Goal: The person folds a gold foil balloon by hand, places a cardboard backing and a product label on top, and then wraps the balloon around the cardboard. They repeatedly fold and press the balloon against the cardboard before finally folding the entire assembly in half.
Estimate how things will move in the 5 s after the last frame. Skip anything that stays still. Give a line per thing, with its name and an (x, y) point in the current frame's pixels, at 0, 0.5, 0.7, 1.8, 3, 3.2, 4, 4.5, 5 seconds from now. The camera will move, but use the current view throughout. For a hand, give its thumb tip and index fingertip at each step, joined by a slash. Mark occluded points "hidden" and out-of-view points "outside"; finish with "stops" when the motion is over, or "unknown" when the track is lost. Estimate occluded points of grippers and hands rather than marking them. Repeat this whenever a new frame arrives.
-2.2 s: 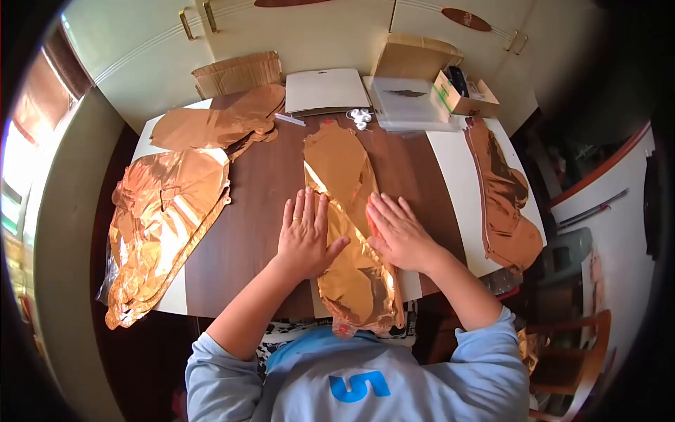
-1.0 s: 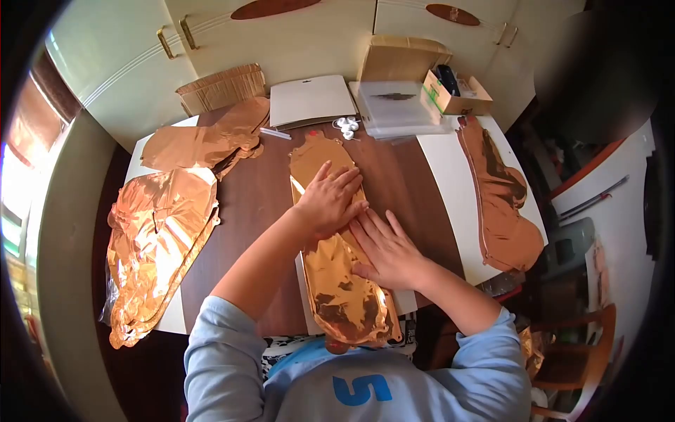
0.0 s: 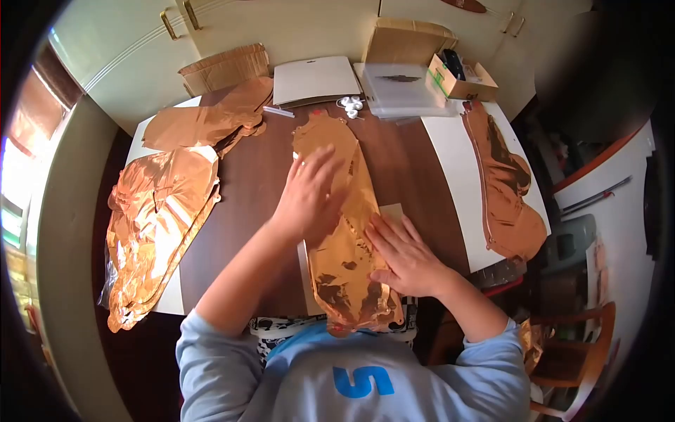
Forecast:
gold foil balloon: (343, 222) (347, 235) (348, 240) (356, 250) (363, 291) (365, 292) (365, 304) (366, 308) (355, 242)
cardboard FALL label card with white back: (392, 214) (392, 214) (402, 254) (442, 239) (357, 229) (361, 234) (355, 244) stops
left hand: (343, 192)/(337, 158) (349, 308)/(342, 260) (348, 312)/(341, 264) (345, 308)/(336, 263) (328, 321)/(335, 283) (322, 317)/(335, 285) (335, 318)/(345, 309) (328, 303)/(333, 296) (317, 279)/(305, 251)
right hand: (371, 276)/(371, 227) (418, 296)/(422, 309) (409, 291)/(397, 304) (487, 253)/(478, 262) (404, 268)/(391, 255) (418, 291)/(399, 271) (401, 294)/(398, 280) (402, 290)/(403, 283) (395, 276)/(413, 246)

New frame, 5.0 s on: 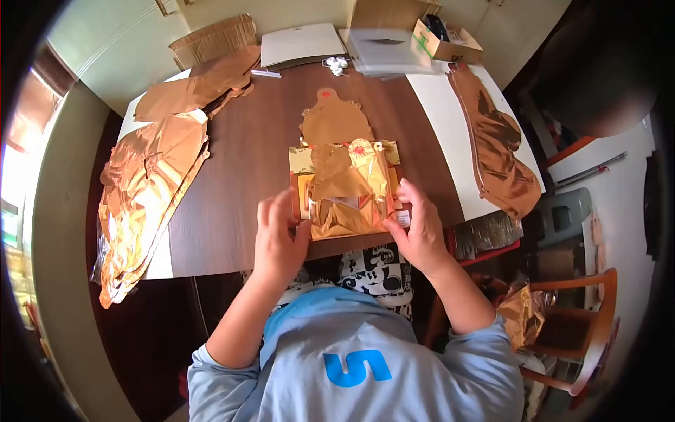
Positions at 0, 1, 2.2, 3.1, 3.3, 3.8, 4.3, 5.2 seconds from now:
gold foil balloon: (343, 181) (332, 164) (319, 183) (300, 161) (346, 190) (350, 197) (336, 195) (337, 175)
cardboard FALL label card with white back: (346, 190) (343, 169) (390, 108) (298, 229) (344, 188) (397, 208) (377, 218) (369, 197)
left hand: (305, 224)/(292, 193) (386, 252)/(394, 201) (325, 267)/(343, 241) (304, 274)/(309, 263) (317, 287)/(301, 274) (334, 271)/(342, 248) (314, 275)/(319, 239) (312, 208)/(296, 180)
right hand: (386, 219)/(402, 182) (350, 265)/(348, 226) (441, 122)/(445, 130) (342, 256)/(331, 234) (379, 240)/(378, 234) (395, 234)/(370, 227) (346, 278)/(340, 255) (347, 247)/(338, 226)

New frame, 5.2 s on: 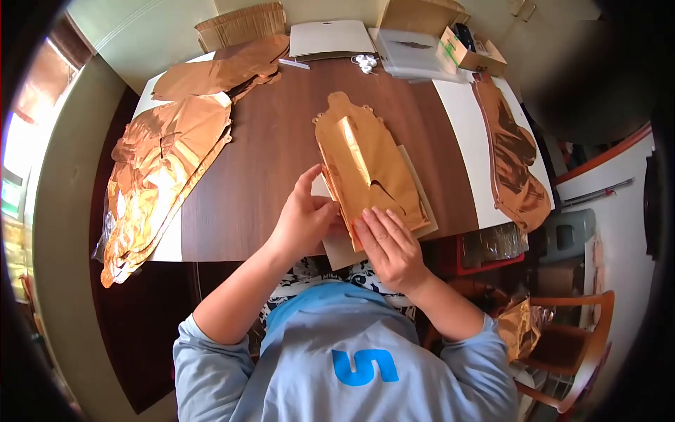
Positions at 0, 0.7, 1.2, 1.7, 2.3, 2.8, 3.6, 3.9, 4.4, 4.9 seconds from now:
left hand: (337, 202)/(321, 173) (340, 196)/(325, 165) (342, 198)/(325, 166) (336, 200)/(326, 171) (337, 195)/(325, 170) (338, 189)/(323, 163) (334, 187)/(319, 162) (327, 187)/(314, 157) (327, 186)/(313, 144) (335, 212)/(338, 193)
right hand: (369, 243)/(361, 221) (353, 250)/(348, 227) (343, 209)/(355, 205) (342, 207)/(348, 206) (339, 217)/(346, 219) (356, 239)/(353, 215) (356, 241)/(348, 221) (355, 242)/(346, 220) (356, 243)/(348, 222) (353, 247)/(347, 222)

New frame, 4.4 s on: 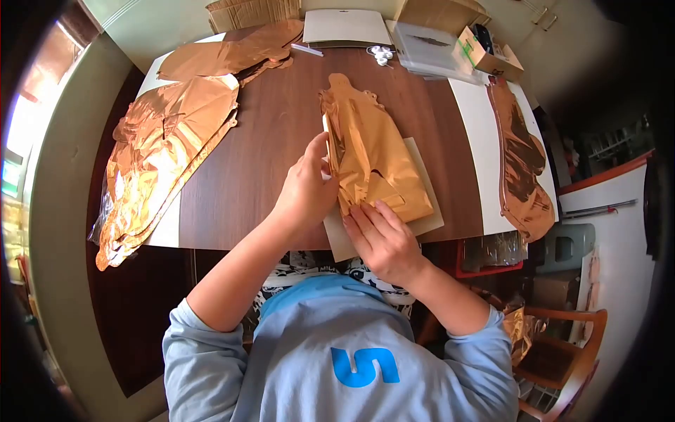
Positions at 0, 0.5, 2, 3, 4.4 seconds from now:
left hand: (334, 180)/(322, 135) (340, 207)/(345, 187) (350, 231)/(341, 187) (353, 233)/(341, 186) (373, 154)/(388, 118)
right hand: (360, 241)/(353, 218) (357, 245)/(353, 218) (356, 271)/(373, 222) (388, 255)/(416, 207) (353, 268)/(359, 218)

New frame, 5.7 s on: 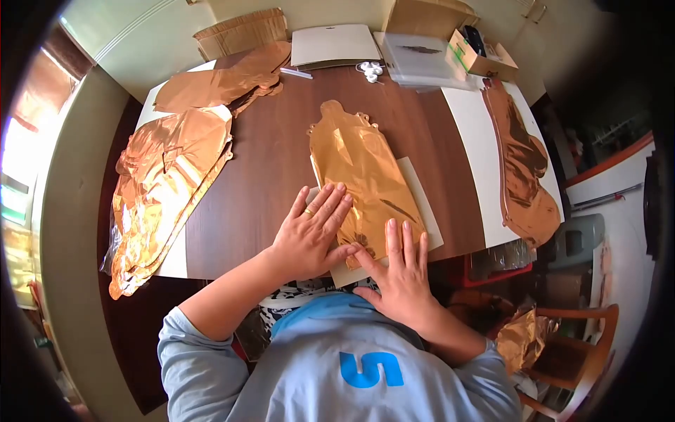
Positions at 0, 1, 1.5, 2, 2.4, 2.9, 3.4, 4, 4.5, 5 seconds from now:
gold foil balloon: (362, 188) (364, 186) (365, 183) (366, 185) (356, 199) (374, 271) (361, 290) (371, 294) (370, 308) (367, 349)
cardboard FALL label card with white back: (422, 205) (422, 205) (422, 205) (422, 205) (422, 205) (429, 285) (421, 294) (428, 325) (434, 339) (432, 352)
left hand: (354, 249)/(347, 196) (357, 250)/(350, 193) (394, 228)/(410, 188) (371, 217)/(378, 162) (343, 274)/(356, 253) (327, 338)/(343, 325) (322, 303)/(293, 235) (326, 306)/(308, 245) (316, 322)/(324, 298) (315, 343)/(313, 333)
right hand: (359, 291)/(355, 245) (361, 286)/(365, 243) (359, 290)/(364, 244) (371, 276)/(365, 241) (379, 285)/(387, 241) (418, 296)/(412, 271) (409, 311)/(405, 292) (414, 287)/(414, 251) (424, 305)/(415, 290) (420, 331)/(420, 318)

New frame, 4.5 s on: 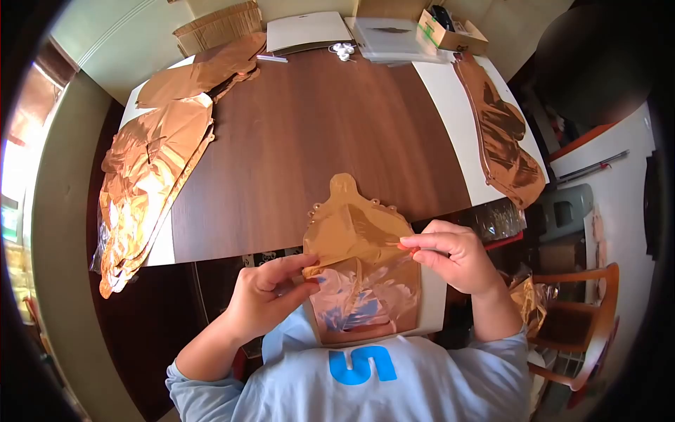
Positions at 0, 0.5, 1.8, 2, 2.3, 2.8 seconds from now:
gold foil balloon: (360, 266) (362, 309) (353, 219) (355, 219) (357, 219) (349, 222)
cardboard FALL label card with white back: (431, 298) (432, 309) (405, 216) (407, 220) (412, 218) (414, 220)
left hand: (306, 288)/(312, 259) (306, 307)/(303, 297) (349, 197)/(349, 176) (350, 195)/(350, 175) (348, 196)/(349, 175) (335, 180)/(332, 171)
right hand: (416, 258)/(404, 241) (415, 283)/(413, 269) (428, 222)/(434, 220) (411, 258)/(396, 263) (381, 252)/(371, 248) (368, 261)/(362, 253)

